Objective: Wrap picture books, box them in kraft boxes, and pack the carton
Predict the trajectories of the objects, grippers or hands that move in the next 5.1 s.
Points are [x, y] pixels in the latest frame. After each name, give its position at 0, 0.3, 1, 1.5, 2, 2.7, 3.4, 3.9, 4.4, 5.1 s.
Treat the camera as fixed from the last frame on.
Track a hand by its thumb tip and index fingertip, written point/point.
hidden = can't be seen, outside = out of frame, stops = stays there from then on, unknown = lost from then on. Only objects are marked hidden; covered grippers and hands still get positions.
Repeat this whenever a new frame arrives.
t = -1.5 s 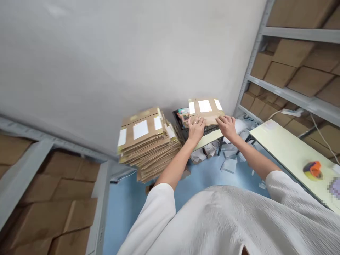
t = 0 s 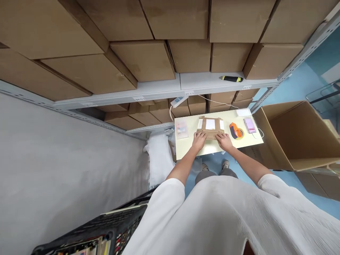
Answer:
left hand: [203, 140]/[208, 135] [202, 143]/[207, 136] [208, 142]/[208, 137] [212, 142]/[207, 136] [206, 137]/[202, 131] [200, 135]/[200, 129] [198, 132]/[192, 127] [192, 118]/[189, 120] [194, 119]/[192, 117] [201, 127]/[200, 125]
right hand: [218, 140]/[214, 136] [215, 141]/[214, 138] [217, 126]/[214, 125] [217, 130]/[213, 125] [216, 135]/[214, 129] [214, 135]/[214, 132] [217, 126]/[220, 122] [219, 120]/[222, 118] [220, 119]/[216, 120] [217, 118]/[215, 123]

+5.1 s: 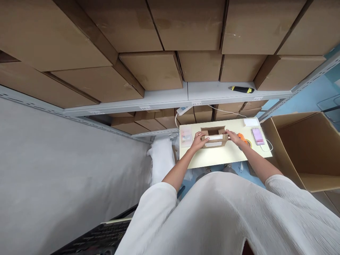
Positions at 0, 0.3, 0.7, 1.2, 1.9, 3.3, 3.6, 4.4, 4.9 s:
orange and blue tape dispenser: [244, 140] [244, 140] [244, 140] [244, 140] [243, 141] [221, 132] [222, 133] [216, 134] [211, 133]
left hand: [208, 138]/[206, 135] [206, 140]/[204, 131] [207, 143]/[207, 136] [216, 145]/[218, 139] [213, 144]/[216, 139] [206, 142]/[210, 140] [210, 134]/[209, 132] [204, 136]/[197, 134] [198, 137]/[192, 135]
right hand: [225, 129]/[223, 134] [222, 137]/[223, 130] [224, 139]/[222, 133] [229, 138]/[227, 134] [239, 146]/[241, 146] [226, 139]/[226, 133] [228, 139]/[228, 133] [223, 138]/[222, 132] [218, 137]/[217, 131]

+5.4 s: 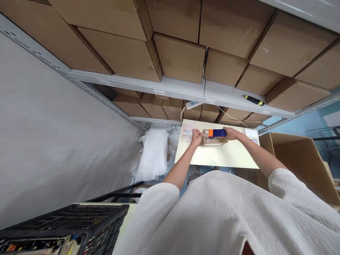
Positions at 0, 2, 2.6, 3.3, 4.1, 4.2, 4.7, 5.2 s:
small kraft box with white labels: [214, 140] [211, 141] [213, 140] [216, 137] [220, 137] stops
orange and blue tape dispenser: [217, 134] [211, 136] [213, 135] [230, 134] [235, 135] [234, 135] [233, 136] [232, 138]
left hand: [203, 134]/[198, 131] [202, 139]/[199, 136] [208, 143]/[207, 129] [207, 142]/[208, 131] [209, 144]/[207, 130] stops
right hand: [221, 140]/[223, 134] [220, 138]/[217, 132] [222, 138]/[217, 133] [239, 137]/[234, 133] [242, 139]/[237, 135] [240, 139]/[235, 134] [237, 139]/[234, 133] [235, 143]/[234, 137]

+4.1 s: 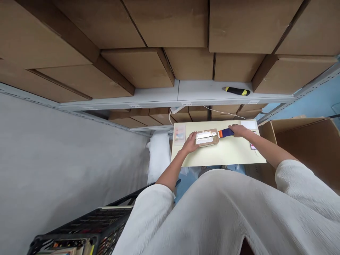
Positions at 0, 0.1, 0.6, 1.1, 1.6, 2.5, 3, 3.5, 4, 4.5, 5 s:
orange and blue tape dispenser: [226, 132] [224, 133] [224, 133] [224, 135] [232, 138] [235, 141] stops
left hand: [199, 146]/[197, 131] [200, 146]/[197, 131] [201, 146]/[198, 130] [202, 146]/[198, 130] [202, 146]/[198, 131] [201, 146]/[197, 131] [205, 136]/[195, 129] [203, 137]/[196, 131] [200, 138]/[196, 132] [201, 137]/[193, 129] [200, 136]/[190, 129]
right hand: [235, 135]/[230, 130] [233, 135]/[228, 130] [230, 135]/[227, 129] [229, 139]/[228, 133] [236, 137]/[235, 140] [236, 146]/[237, 144] [210, 135]/[216, 128] [211, 136]/[216, 128] [218, 137]/[222, 132] [217, 135]/[222, 132] [221, 132]/[221, 132]

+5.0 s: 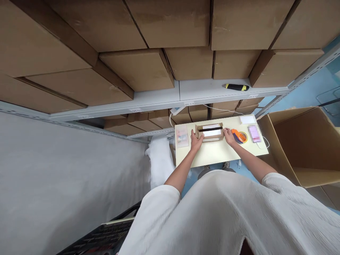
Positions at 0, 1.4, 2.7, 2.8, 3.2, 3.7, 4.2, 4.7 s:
foam-wrapped picture books: [182, 137] [182, 137] [180, 136] [181, 136] [182, 137] [181, 136] [186, 122] [217, 130]
left hand: [203, 134]/[192, 129] [205, 142]/[205, 138] [182, 137]/[180, 135] [181, 139]/[177, 137] [183, 139]/[177, 139] [184, 139]/[180, 137] [183, 130]/[179, 127] [207, 133]/[208, 128]
right hand: [224, 128]/[224, 129] [222, 127]/[224, 127] [216, 141]/[214, 125] [216, 141]/[214, 124] [216, 141]/[214, 124] [216, 141]/[214, 124] [215, 141]/[216, 123] [219, 140]/[224, 124]

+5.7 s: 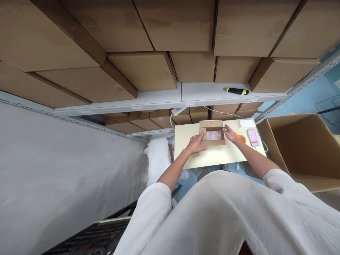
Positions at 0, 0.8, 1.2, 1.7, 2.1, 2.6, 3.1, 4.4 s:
orange and blue tape dispenser: [240, 139] [240, 139] [240, 139] [236, 139] [236, 138] [224, 125] [216, 129] [217, 131]
left hand: [206, 149]/[204, 132] [203, 137]/[200, 125] [203, 138]/[206, 132] [203, 141]/[206, 134] [203, 141]/[205, 134] [203, 140]/[206, 134] [204, 139]/[207, 134] [209, 130]/[202, 127]

